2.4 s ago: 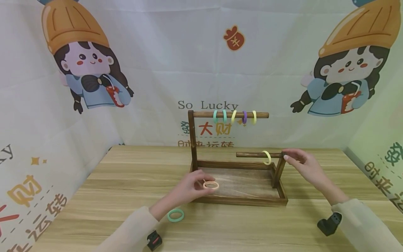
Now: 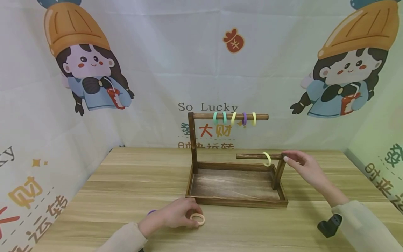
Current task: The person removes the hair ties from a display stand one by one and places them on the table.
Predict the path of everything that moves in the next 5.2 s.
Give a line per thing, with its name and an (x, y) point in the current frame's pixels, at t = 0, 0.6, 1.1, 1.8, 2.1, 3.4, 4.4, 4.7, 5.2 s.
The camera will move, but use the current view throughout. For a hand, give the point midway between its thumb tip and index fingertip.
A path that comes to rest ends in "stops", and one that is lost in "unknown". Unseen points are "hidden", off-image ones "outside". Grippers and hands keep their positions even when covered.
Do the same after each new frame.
left hand: (196, 214) (205, 204) (217, 199) (223, 183) (223, 173) (232, 155) (243, 151) (248, 150) (257, 151)

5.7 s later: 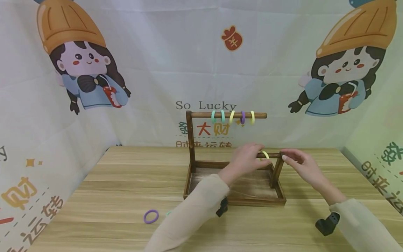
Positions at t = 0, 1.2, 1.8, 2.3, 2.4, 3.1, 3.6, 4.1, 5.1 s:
yellow hair tie: (266, 156) (262, 155) (254, 153) (247, 153) (245, 153) (236, 153) (229, 155) (226, 164) (226, 179)
left hand: (258, 153) (255, 155) (249, 152) (243, 152) (242, 152) (234, 152) (227, 153) (224, 161) (222, 177)

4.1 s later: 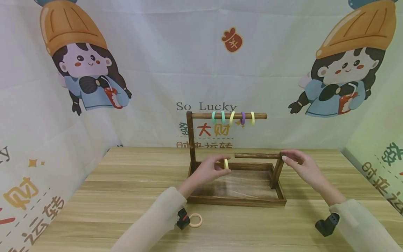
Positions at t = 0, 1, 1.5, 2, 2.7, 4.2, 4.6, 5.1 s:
yellow hair tie: (226, 165) (226, 179) (226, 189) (225, 200) (222, 214) (221, 221) stops
left hand: (224, 162) (223, 177) (224, 186) (223, 197) (220, 211) (219, 209) (217, 196) (206, 183)

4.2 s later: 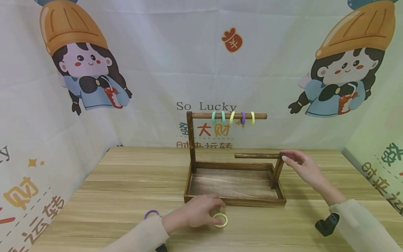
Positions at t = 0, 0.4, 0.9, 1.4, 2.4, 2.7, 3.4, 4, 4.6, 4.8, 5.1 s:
left hand: (219, 208) (217, 196) (206, 183) (189, 179) stops

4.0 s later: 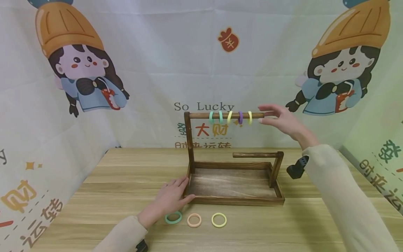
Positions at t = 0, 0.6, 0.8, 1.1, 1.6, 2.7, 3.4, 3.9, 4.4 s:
yellow hair tie: (250, 118) (250, 118) (250, 118) (250, 117) (252, 116) (266, 114) (276, 119) (280, 130) (283, 137)
right hand: (250, 115) (241, 116) (240, 117) (239, 117) (241, 118) (254, 115) (262, 120) (266, 127) (268, 134)

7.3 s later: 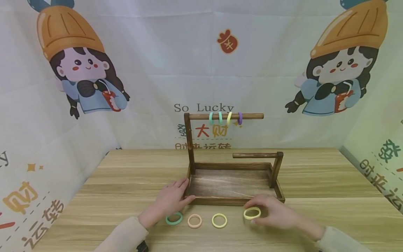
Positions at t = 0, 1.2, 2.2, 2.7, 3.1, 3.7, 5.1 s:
yellow hair tie: (252, 213) (245, 220) stops
right hand: (239, 208) (233, 215) (245, 169) (251, 149) (254, 134) (254, 114) (232, 116)

